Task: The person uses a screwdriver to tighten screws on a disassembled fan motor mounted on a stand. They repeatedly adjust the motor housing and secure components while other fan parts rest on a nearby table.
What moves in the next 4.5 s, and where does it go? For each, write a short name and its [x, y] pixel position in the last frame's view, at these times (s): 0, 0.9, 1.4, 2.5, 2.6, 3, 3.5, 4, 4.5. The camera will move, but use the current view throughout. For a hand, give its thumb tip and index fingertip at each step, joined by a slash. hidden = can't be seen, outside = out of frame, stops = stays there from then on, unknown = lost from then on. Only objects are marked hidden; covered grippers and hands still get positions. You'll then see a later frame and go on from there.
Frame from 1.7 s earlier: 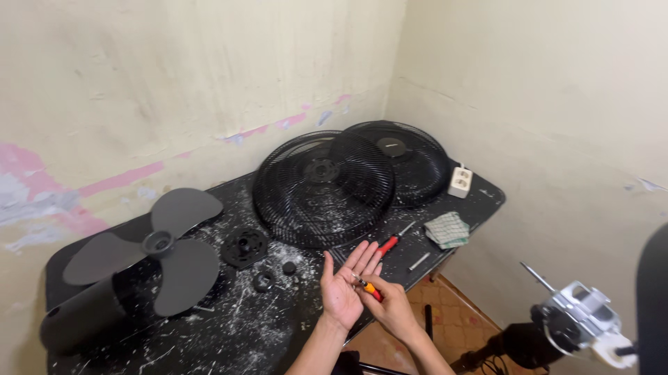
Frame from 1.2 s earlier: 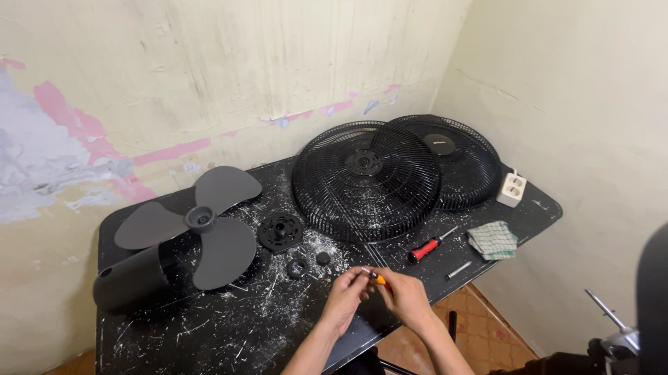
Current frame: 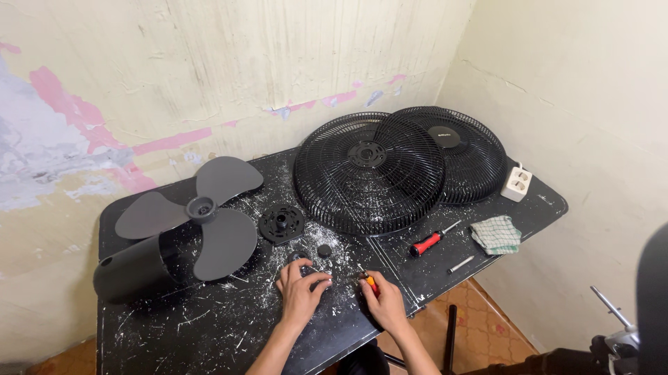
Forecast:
orange and red screwdriver: [371, 282] [373, 282] [373, 281] [341, 276] [342, 277] [341, 277] [369, 286] [450, 332] outside
left hand: [331, 286]/[328, 280] [337, 283]/[333, 277] [336, 286]/[329, 274] [303, 271]/[294, 251] [303, 271]/[293, 251] [304, 272]/[289, 246] [309, 273]/[285, 243] [304, 272]/[282, 245] [392, 291]/[388, 277]
right hand: [362, 283]/[365, 274] [366, 282]/[370, 273] [366, 281]/[369, 272] [329, 283]/[340, 274] [330, 282]/[339, 275] [331, 283]/[341, 277] [360, 284]/[360, 281] [455, 332]/[444, 319] outside

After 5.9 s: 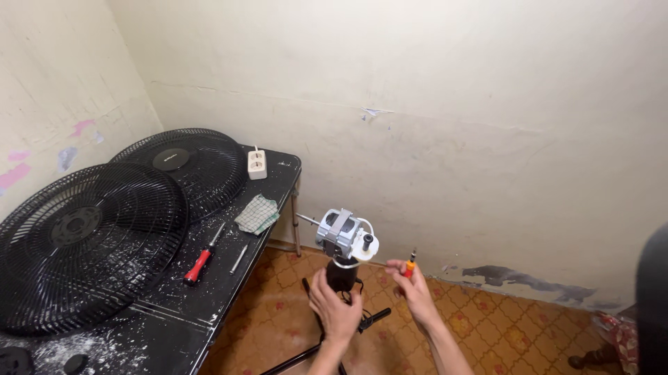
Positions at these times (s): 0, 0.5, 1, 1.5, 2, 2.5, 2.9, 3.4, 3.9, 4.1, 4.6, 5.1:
orange and red screwdriver: [409, 269] [412, 269] [419, 272] [414, 270] [400, 278] [389, 286] [375, 284] [331, 276] [322, 267] stops
fan motor on black stand: [342, 234] [341, 228] [365, 212] [356, 232] [358, 239] [360, 230] stops
left hand: [353, 289]/[320, 268] [363, 258]/[343, 246] [357, 266]/[367, 236] [345, 284]/[356, 263] [366, 280]/[354, 265] [366, 275]/[354, 250] [339, 292]/[328, 277] [323, 289]/[321, 274] [318, 277]/[310, 268] stops
right hand: [397, 275]/[396, 268] [398, 274]/[403, 274] [406, 276]/[411, 276] [410, 268]/[402, 268] [396, 277]/[397, 268] [387, 284]/[388, 276] [375, 280]/[378, 280] [383, 255]/[387, 249] [361, 244]/[378, 217] [358, 246]/[373, 218] [347, 257]/[383, 213] [347, 255]/[382, 221]

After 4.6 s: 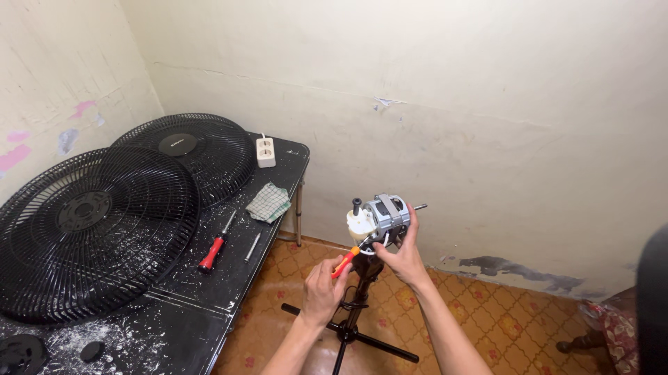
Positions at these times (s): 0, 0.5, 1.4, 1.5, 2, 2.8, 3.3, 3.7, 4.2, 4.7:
orange and red screwdriver: [350, 257] [349, 258] [354, 259] [354, 259] [362, 253] [360, 256] [363, 254] stops
fan motor on black stand: [381, 218] [382, 220] [385, 219] [385, 218] [389, 218] [391, 221] [393, 220] stops
left hand: [348, 267]/[339, 262] [345, 267]/[337, 259] [352, 269]/[343, 261] [352, 268]/[344, 260] [361, 262]/[355, 254] [359, 262]/[352, 253] [362, 260]/[354, 254] stops
right hand: [375, 245]/[411, 203] [373, 243]/[408, 210] [377, 242]/[409, 208] [377, 242]/[408, 208] [381, 242]/[412, 210] [380, 243]/[413, 213] [382, 243]/[415, 215] [384, 243]/[417, 217] stops

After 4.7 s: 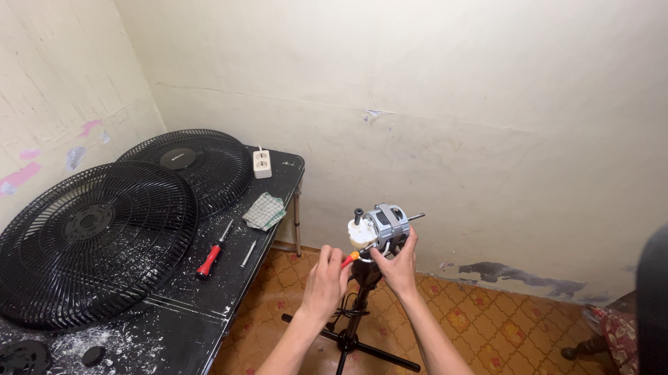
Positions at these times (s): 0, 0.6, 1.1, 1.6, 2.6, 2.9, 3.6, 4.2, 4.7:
right hand: [373, 247]/[403, 221] [373, 248]/[403, 222] [376, 243]/[408, 220] [378, 235]/[407, 219] stops

